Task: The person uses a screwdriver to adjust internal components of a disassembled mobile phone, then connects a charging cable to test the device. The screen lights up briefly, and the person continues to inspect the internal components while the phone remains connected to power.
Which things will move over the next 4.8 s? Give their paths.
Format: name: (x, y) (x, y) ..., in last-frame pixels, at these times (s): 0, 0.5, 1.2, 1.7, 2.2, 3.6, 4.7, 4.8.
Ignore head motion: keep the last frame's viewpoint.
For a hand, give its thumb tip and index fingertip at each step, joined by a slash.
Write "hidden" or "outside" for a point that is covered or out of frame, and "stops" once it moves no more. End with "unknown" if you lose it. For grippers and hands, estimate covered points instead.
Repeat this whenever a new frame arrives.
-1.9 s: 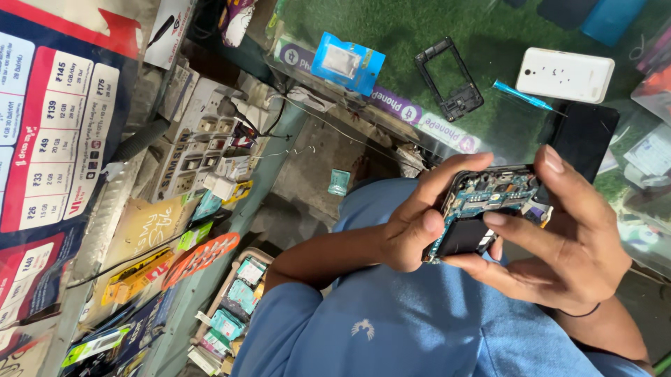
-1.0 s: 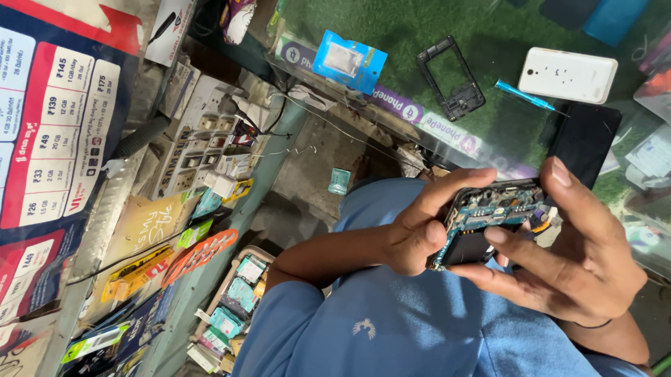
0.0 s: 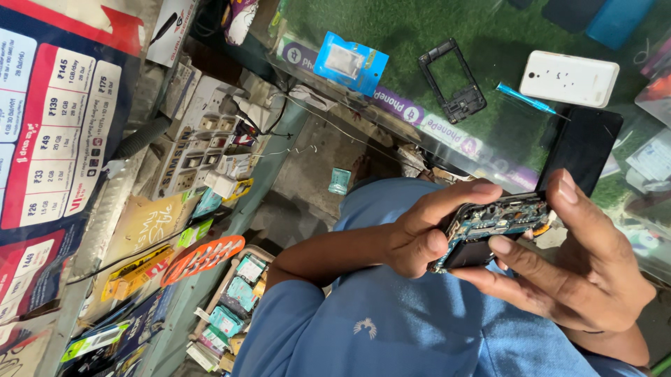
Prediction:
disassembled black phone: (489, 228) (488, 227) (485, 227) (487, 227) (485, 213) (499, 181) (515, 194) (520, 193)
left hand: (434, 240)/(491, 193) (434, 239)/(490, 191) (441, 234)/(489, 194) (444, 234)/(495, 190) (454, 220)/(492, 165) (481, 204)/(477, 179) (488, 208)/(499, 185) (495, 209)/(503, 186)
right hand: (470, 265)/(512, 238) (470, 262)/(505, 235) (471, 271)/(498, 241) (462, 268)/(501, 239) (459, 254)/(557, 208) (494, 208)/(567, 161) (515, 212)/(512, 232) (517, 213)/(513, 235)

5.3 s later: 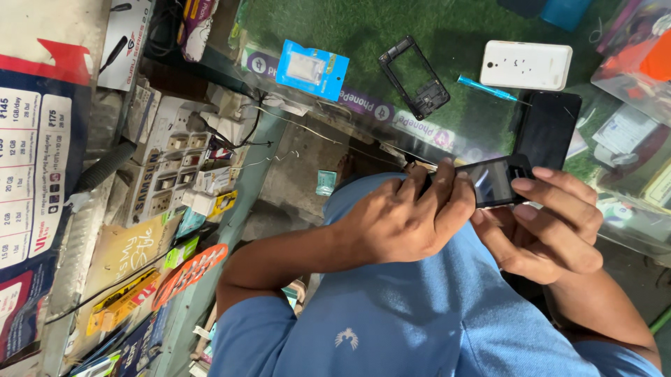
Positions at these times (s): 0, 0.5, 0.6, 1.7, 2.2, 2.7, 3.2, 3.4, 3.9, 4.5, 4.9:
left hand: (453, 195)/(459, 177) (452, 199)/(458, 175) (452, 200)/(458, 174) (445, 191)/(449, 169) (443, 193)/(445, 170) (446, 199)/(449, 175) (449, 198)/(449, 177) (447, 198)/(448, 176) (448, 198)/(451, 174) (450, 194)/(454, 170) (449, 191)/(452, 168)

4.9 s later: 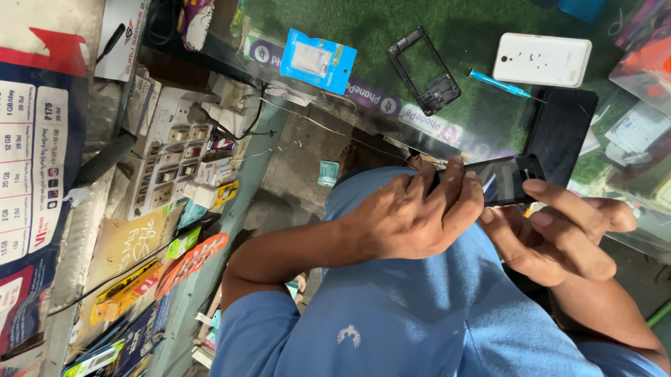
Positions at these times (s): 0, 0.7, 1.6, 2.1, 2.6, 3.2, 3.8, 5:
disassembled black phone: (490, 182) (478, 183) (472, 165) (472, 167) (471, 168) (454, 145) (422, 121) (351, 142)
left hand: (463, 198)/(466, 174) (457, 198)/(457, 181) (457, 182)/(440, 177) (457, 185)/(444, 179) (455, 186)/(442, 176) (439, 165)/(431, 153) (405, 136)/(406, 117) (341, 167)/(332, 138)
right hand: (494, 203)/(478, 224) (507, 201)/(587, 207) (434, 199)/(540, 161) (432, 206)/(510, 168) (431, 205)/(509, 172) (451, 186)/(458, 166) (431, 117)/(414, 127) (346, 135)/(345, 132)

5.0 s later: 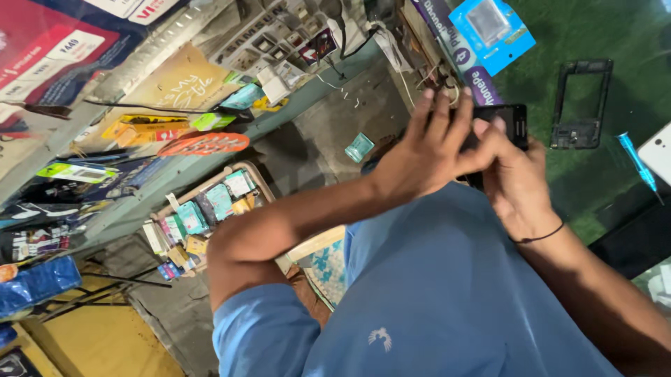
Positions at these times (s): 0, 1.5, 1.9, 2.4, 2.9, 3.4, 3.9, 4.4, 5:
disassembled black phone: (493, 134) (485, 258) (478, 252) (471, 206) (463, 191) (482, 183) (491, 183) (491, 185) (492, 197)
white charging cable: (338, 90) (338, 90) (338, 90) (338, 90) (338, 90) (324, 95) (338, 157) (333, 147) (397, 107)
left hand: (465, 151)/(490, 117) (474, 233)/(495, 226) (463, 229)/(487, 222) (399, 174)/(404, 141) (336, 95)/(336, 97) (315, 110)/(308, 105) (367, 222)/(364, 222) (361, 209)/(354, 208) (424, 192)/(425, 188)
right hand: (489, 124)/(482, 121) (504, 241)/(500, 245) (498, 237)/(494, 242) (490, 191)/(484, 191) (470, 169)/(471, 173) (493, 175)/(492, 166) (508, 176)/(500, 162) (480, 189)/(505, 179) (470, 211)/(478, 191)

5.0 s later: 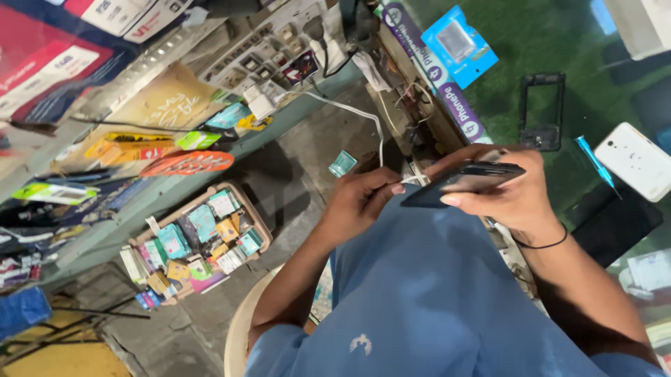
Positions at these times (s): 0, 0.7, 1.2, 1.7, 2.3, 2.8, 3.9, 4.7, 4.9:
disassembled black phone: (461, 184) (439, 193) (467, 242) (472, 271) (473, 266) (481, 258) (476, 254) (442, 259) (440, 256)
white charging cable: (375, 120) (339, 128) (377, 109) (388, 123) (386, 125) (357, 150) (368, 138) (365, 136) (362, 133)
left hand: (402, 186)/(402, 183) (432, 167)/(443, 156) (423, 228)/(443, 218) (430, 274)/(431, 264) (429, 273)/(435, 257) (421, 271)/(410, 250) (418, 265)/(411, 248) (417, 243)/(419, 230) (416, 235)/(428, 222)
right hand: (443, 199)/(449, 180) (433, 204)/(462, 200) (464, 259)/(469, 245) (465, 284)/(467, 264) (461, 283)/(458, 263) (464, 280)/(463, 261) (458, 276)/(460, 260) (452, 273)/(459, 263) (449, 269)/(451, 258)

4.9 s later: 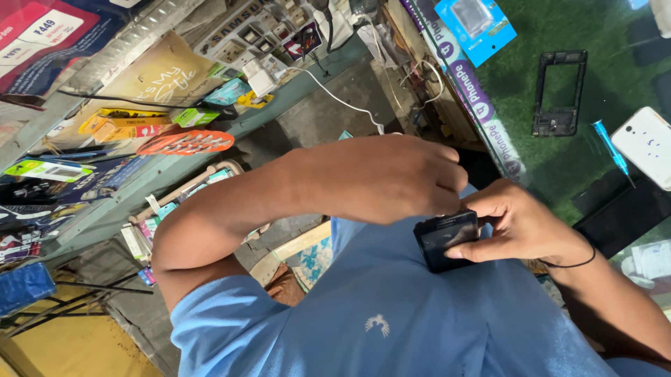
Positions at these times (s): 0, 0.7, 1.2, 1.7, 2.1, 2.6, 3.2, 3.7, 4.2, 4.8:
disassembled black phone: (448, 242) (458, 176) (461, 165) (471, 164) (462, 163) (466, 158) (458, 171) (451, 175) stops
white charging cable: (367, 113) (401, 91) stops
left hand: (428, 221)/(440, 208) (447, 187)/(441, 171) (460, 188)/(428, 193) (465, 185)/(448, 189) (458, 184)/(440, 188) (459, 180)/(437, 184) (447, 173)/(437, 153) (456, 127)/(452, 130) stops
right hand: (457, 255)/(458, 243) (462, 191)/(451, 166) (464, 177)/(457, 160) (473, 177)/(468, 162) (463, 175)/(459, 160) (468, 172)/(463, 154) (462, 184)/(455, 168) (455, 188)/(446, 168) (454, 186)/(446, 169) (456, 185)/(452, 170)

